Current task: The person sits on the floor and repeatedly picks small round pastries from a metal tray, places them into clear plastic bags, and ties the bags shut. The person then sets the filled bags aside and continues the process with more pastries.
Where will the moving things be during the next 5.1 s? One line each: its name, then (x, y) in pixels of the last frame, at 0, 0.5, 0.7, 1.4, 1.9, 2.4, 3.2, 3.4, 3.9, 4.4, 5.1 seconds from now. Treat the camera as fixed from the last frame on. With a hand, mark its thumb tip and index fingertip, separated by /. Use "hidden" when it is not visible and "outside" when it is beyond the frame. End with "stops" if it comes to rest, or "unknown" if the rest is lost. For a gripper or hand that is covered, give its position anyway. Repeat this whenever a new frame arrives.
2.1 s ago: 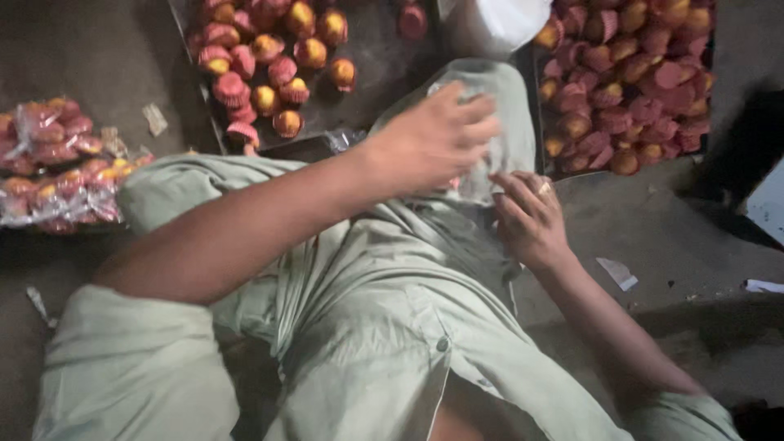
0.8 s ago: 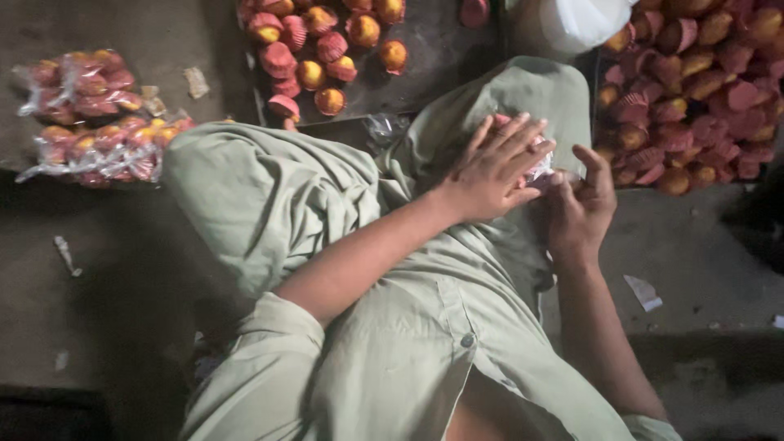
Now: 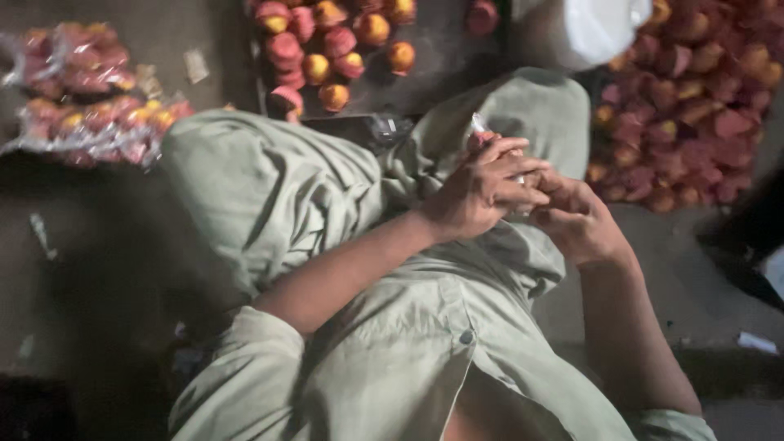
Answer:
clear plastic bag of pastries: (496, 157) (257, 36) (146, 57) (119, 66) stops
clear plastic bag of pastries: hidden hidden hidden (398, 117) (321, 55) (280, 49) (406, 91) (404, 105) (216, 13) (257, 7) (394, 27)
small pastry in pink liner: (348, 65) (348, 65) (348, 65) (348, 65) (348, 65) (348, 65) (348, 65) (348, 65) (349, 82) hidden hidden
left hand: (515, 198)/(540, 195) (219, 22)/(223, 15) (94, 28)/(94, 29) (418, 89)/(411, 92) (256, 38)/(252, 43) (271, 39)/(272, 45) (389, 97)/(390, 80) (401, 110)/(398, 85) (286, 22)/(247, 4) (304, 43)/(278, 11) (385, 114)/(409, 89)
right hand: (536, 215)/(521, 190) (478, 156)/(480, 137) (462, 153)/(467, 138) (419, 115)/(422, 110) (472, 92)/(466, 100) (366, 158)/(378, 153) (417, 120)/(413, 101) (406, 139)/(397, 100) (344, 78)/(353, 57) (344, 72)/(341, 39) (413, 86)/(426, 51)

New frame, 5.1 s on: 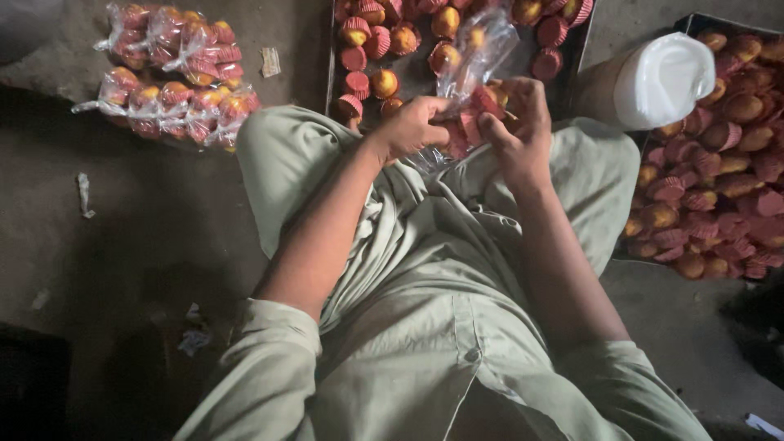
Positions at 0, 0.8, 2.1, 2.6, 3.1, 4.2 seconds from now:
clear plastic bag of pastries: (475, 61) (433, 104) (453, 88) (338, 23) (347, 23) (346, 19)
small pastry in pink liner: (464, 85) (464, 85) hidden (437, 101) hidden hidden
left hand: (449, 138)/(476, 119) (408, 95)/(399, 93) (438, 84)/(465, 66) (296, 21)/(304, 9) (305, 17)/(305, 10) (306, 28)/outside
right hand: (482, 117)/(502, 88) (513, 143)/(568, 99) (468, 118)/(464, 112) (432, 108)/(433, 96) (394, 122)/(393, 96) (369, 102)/(381, 63)

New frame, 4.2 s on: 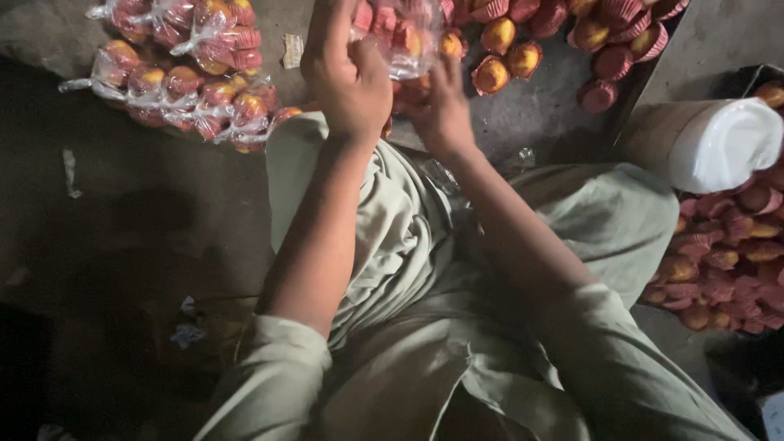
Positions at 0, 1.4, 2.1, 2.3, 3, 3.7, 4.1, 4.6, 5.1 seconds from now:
clear plastic bag of pastries: (402, 34) (622, 169) (579, 247) (581, 247) (587, 225) (505, 250) (528, 217) (599, 252) (591, 254)
left hand: (353, 37)/outside (591, 200)/(643, 174) (677, 348)/(691, 343) (670, 348)/(692, 346) (648, 326)/(645, 317) (484, 254)/(487, 232) (495, 253)/(502, 261) (601, 297)/(640, 257) (577, 307)/(631, 277)
right hand: (401, 110)/(421, 69) (562, 205)/(560, 183) (591, 267)/(619, 280) (591, 260)/(622, 288) (582, 352)/(598, 325) (536, 283)/(533, 262) (548, 294)/(557, 260) (623, 288)/(642, 280) (588, 304)/(586, 280)

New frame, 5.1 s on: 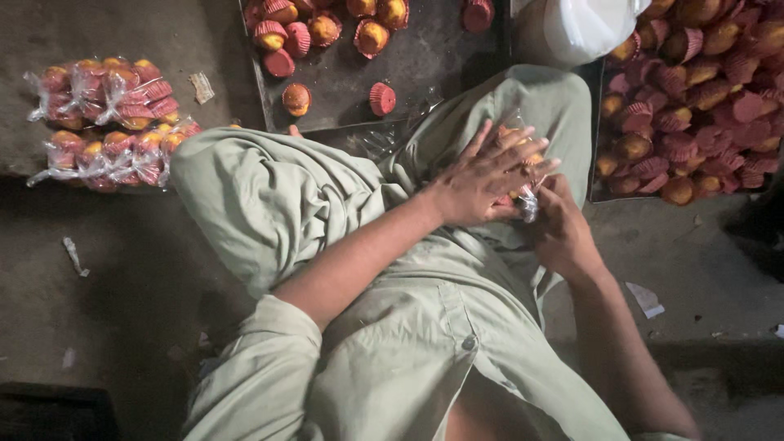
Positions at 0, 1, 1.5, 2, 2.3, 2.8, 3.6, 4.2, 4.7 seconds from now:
clear plastic bag of pastries: (517, 162) (181, 97) (172, 96) stops
clear plastic bag of pastries: hidden hidden hidden (401, 96) (364, 82) (427, 140) (188, 4) (235, 1) outside
left hand: (524, 218)/(555, 168) (153, 90)/(146, 80) (380, 111)/(389, 71) (356, 88)/(357, 87) (336, 74)/(333, 94) (417, 137)/(410, 117) outside (272, 15)/outside (366, 55)/(386, 38)
right hand: (530, 210)/(521, 188) (441, 167)/(444, 154) (406, 130)/(402, 122) (453, 97)/(464, 96) (439, 113)/(447, 92) (449, 127)/(451, 114) (376, 110)/(376, 94) (311, 107)/(311, 74) (410, 53)/(431, 33)

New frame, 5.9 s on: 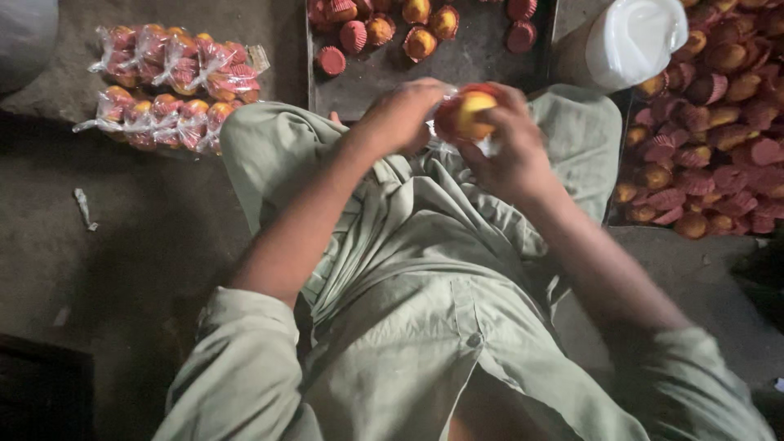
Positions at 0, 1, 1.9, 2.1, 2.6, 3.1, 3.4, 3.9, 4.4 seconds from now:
clear plastic bag of pastries: (446, 116) (382, 40) outside outside (381, 31) (507, 78) (493, 150) (517, 171) (537, 205)
left hand: (420, 116)/(447, 92) (352, 53)/(367, 13) (286, 24)/outside (291, 23)/outside (359, 49)/outside (468, 101)/(503, 64) (597, 178)/(626, 160) (612, 235)/(610, 229) (539, 192)/(570, 186)
right hand: (462, 146)/(481, 115) (446, 37)/(440, 20) (447, 7)/outside (461, 11)/outside (424, 18)/outside (493, 132)/(487, 129) (522, 189)/(512, 172) (532, 221)/(536, 189) (556, 238)/(564, 230)

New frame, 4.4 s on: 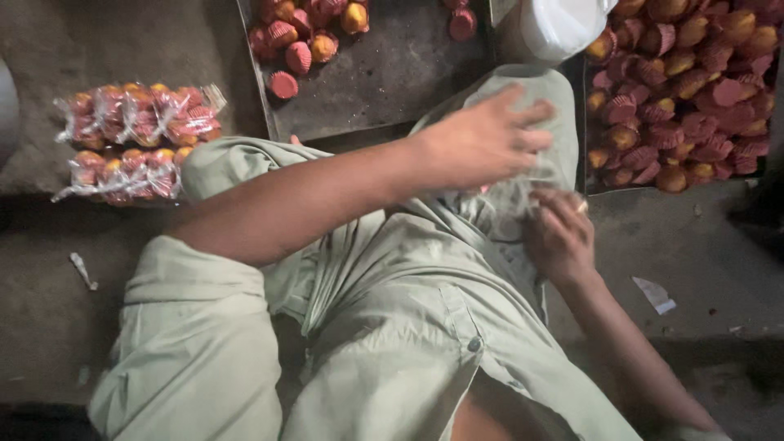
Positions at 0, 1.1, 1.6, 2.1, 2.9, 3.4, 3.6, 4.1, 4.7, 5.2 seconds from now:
clear plastic bag of pastries: (502, 190) (458, 120) (501, 151) (489, 151) (187, 103) (192, 99) (193, 95) (190, 109) stops
left hand: (500, 177)/(529, 166) (443, 176)/(446, 165) (514, 195)/(525, 140) (501, 191)/(517, 156) (188, 100)/(177, 95) (226, 120)/(170, 103) (222, 116)/(167, 99) (218, 91)/(201, 92) (357, 106)/(362, 105) (374, 124)/(374, 122)
right hand: (529, 219)/(533, 210) (457, 190)/(454, 150) (536, 166)/(543, 164) (515, 202)/(495, 178) (454, 141)/(455, 136) (452, 133)/(460, 128) (441, 141)/(442, 119) (390, 163)/(394, 162) (401, 115)/(397, 110) (404, 124)/(404, 112)

